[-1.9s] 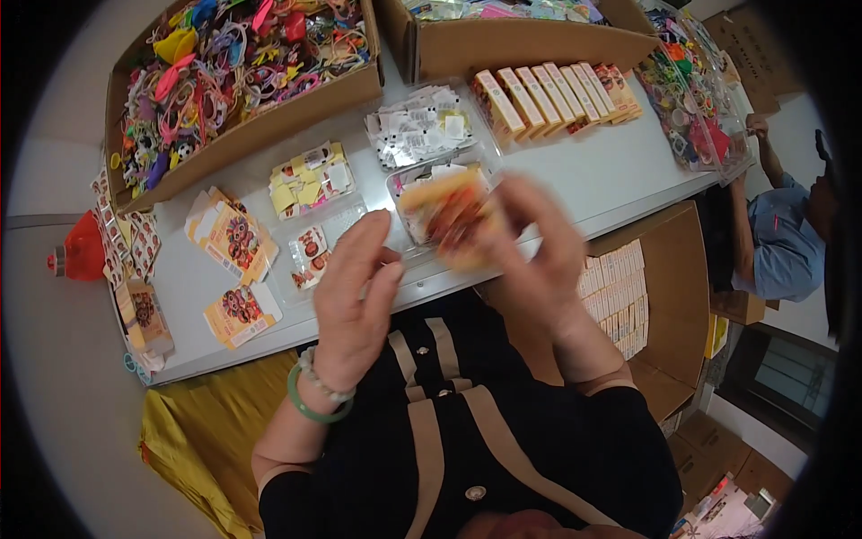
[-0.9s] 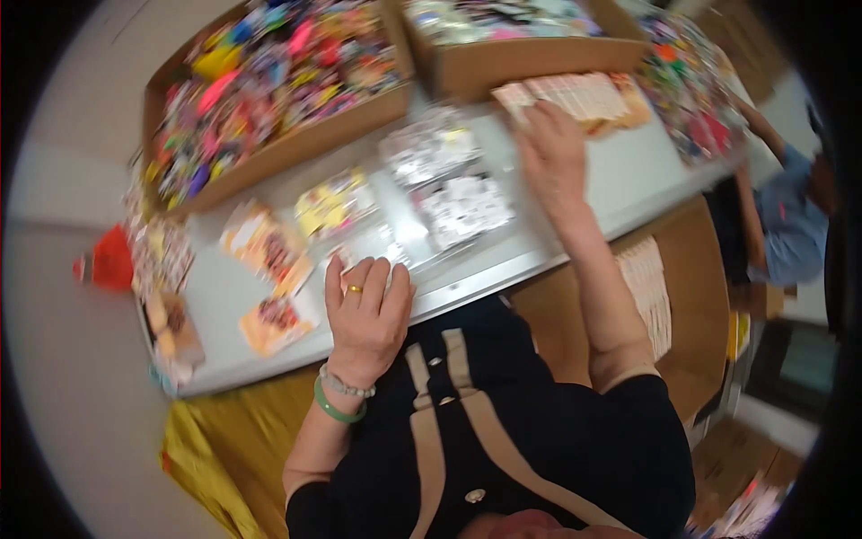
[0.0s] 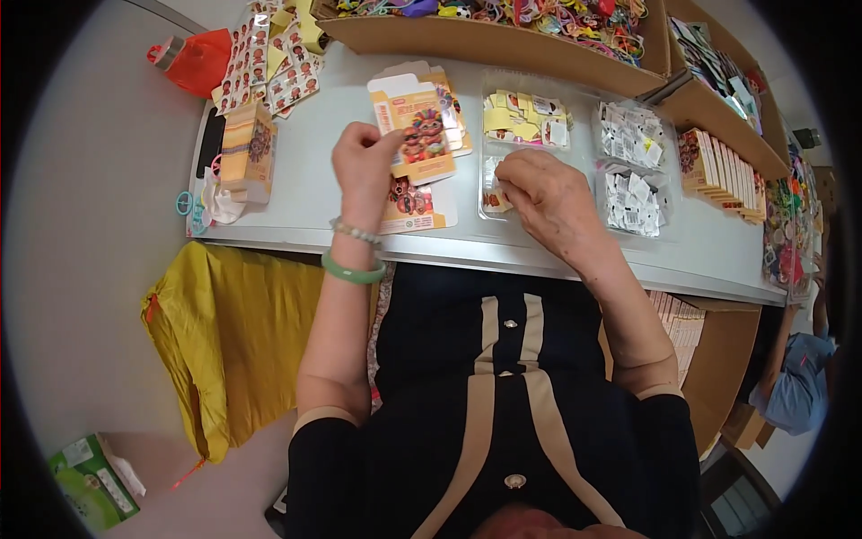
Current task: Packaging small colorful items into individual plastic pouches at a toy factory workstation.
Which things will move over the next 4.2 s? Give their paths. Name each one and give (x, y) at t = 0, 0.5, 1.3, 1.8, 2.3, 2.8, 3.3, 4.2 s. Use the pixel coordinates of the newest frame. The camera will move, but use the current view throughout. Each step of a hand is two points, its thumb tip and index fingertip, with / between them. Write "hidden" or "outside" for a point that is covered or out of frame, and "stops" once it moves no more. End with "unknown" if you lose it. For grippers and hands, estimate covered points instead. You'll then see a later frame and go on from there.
orange printed folding carton: (416, 132) (504, 256) (532, 302) (537, 306) (525, 297) (513, 280) (536, 313) (545, 323)
left hand: (400, 134)/(383, 150) (488, 247)/(513, 211) (499, 302)/(554, 265) (508, 266)/(512, 258) (501, 255)/(499, 238) (485, 229)/(472, 190) (519, 262)/(509, 254) (537, 323)/(537, 258)
right hand: (512, 185)/(509, 175) (535, 237)/(530, 225) (572, 299)/(570, 248) (542, 317)/(527, 281) (526, 278)/(531, 260) (533, 270)/(543, 231) (551, 278)/(552, 250) (558, 287)/(553, 278)

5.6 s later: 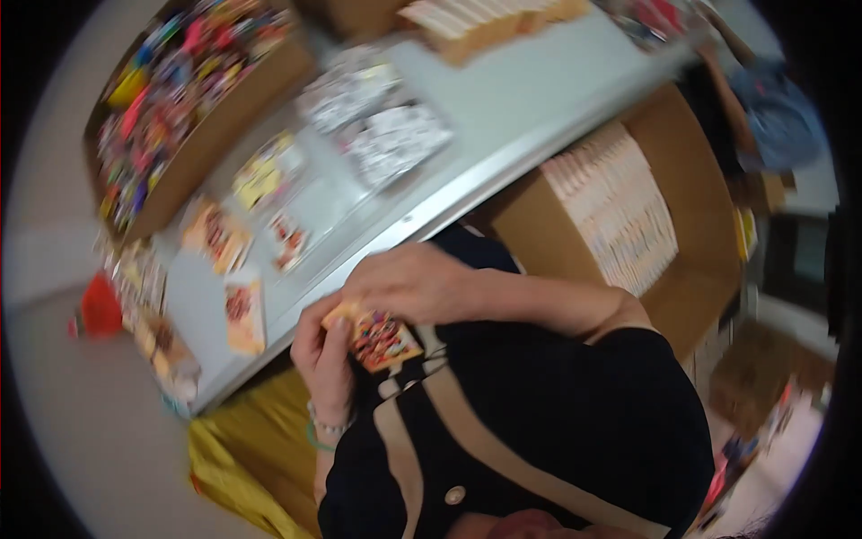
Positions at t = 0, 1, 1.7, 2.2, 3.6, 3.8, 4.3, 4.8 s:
orange printed folding carton: (379, 336) (302, 253) (263, 264) (260, 241) (304, 254) (306, 261) (315, 264) (307, 285)
shiny foil card packet: hidden hidden hidden outside (253, 255) (266, 261) hidden hidden
left hand: (338, 317)/(332, 296) (293, 300)/(300, 256) (249, 287)/(259, 213) (260, 255)/(266, 201) (330, 272)/(326, 237) (335, 271)/(333, 234) (338, 287)/(334, 252) (333, 301)/(329, 266)
right hand: (371, 300)/(352, 285) (319, 257)/(302, 237) (373, 1)/outside outside (288, 224)/(262, 220) (307, 233)/(287, 231) (292, 235)/(272, 229) (294, 269)/(275, 262)

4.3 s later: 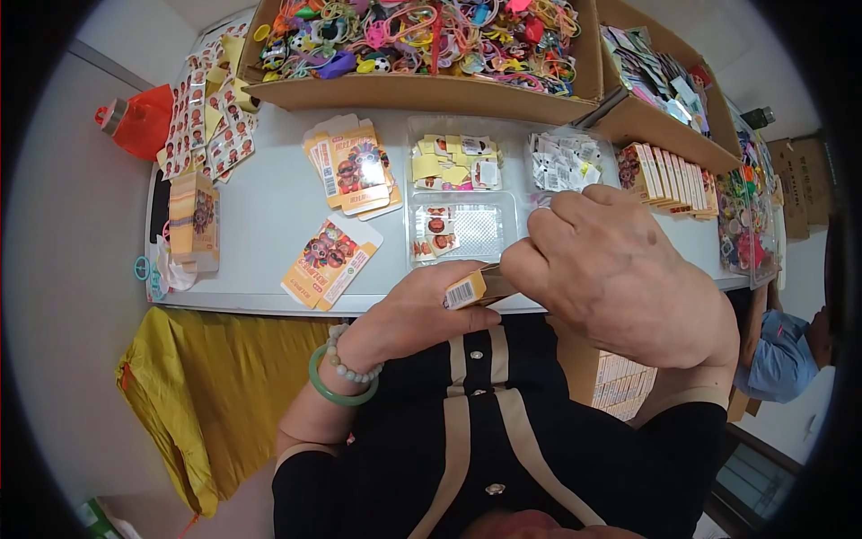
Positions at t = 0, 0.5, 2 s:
orange printed folding carton: (478, 287) (462, 301) (439, 256)
left hand: (496, 323)/(498, 288) (488, 333)/(496, 300) (458, 267)/(465, 238)
right hand: (551, 282)/(555, 271) (524, 304)/(519, 289) (591, 22)/(584, 15)

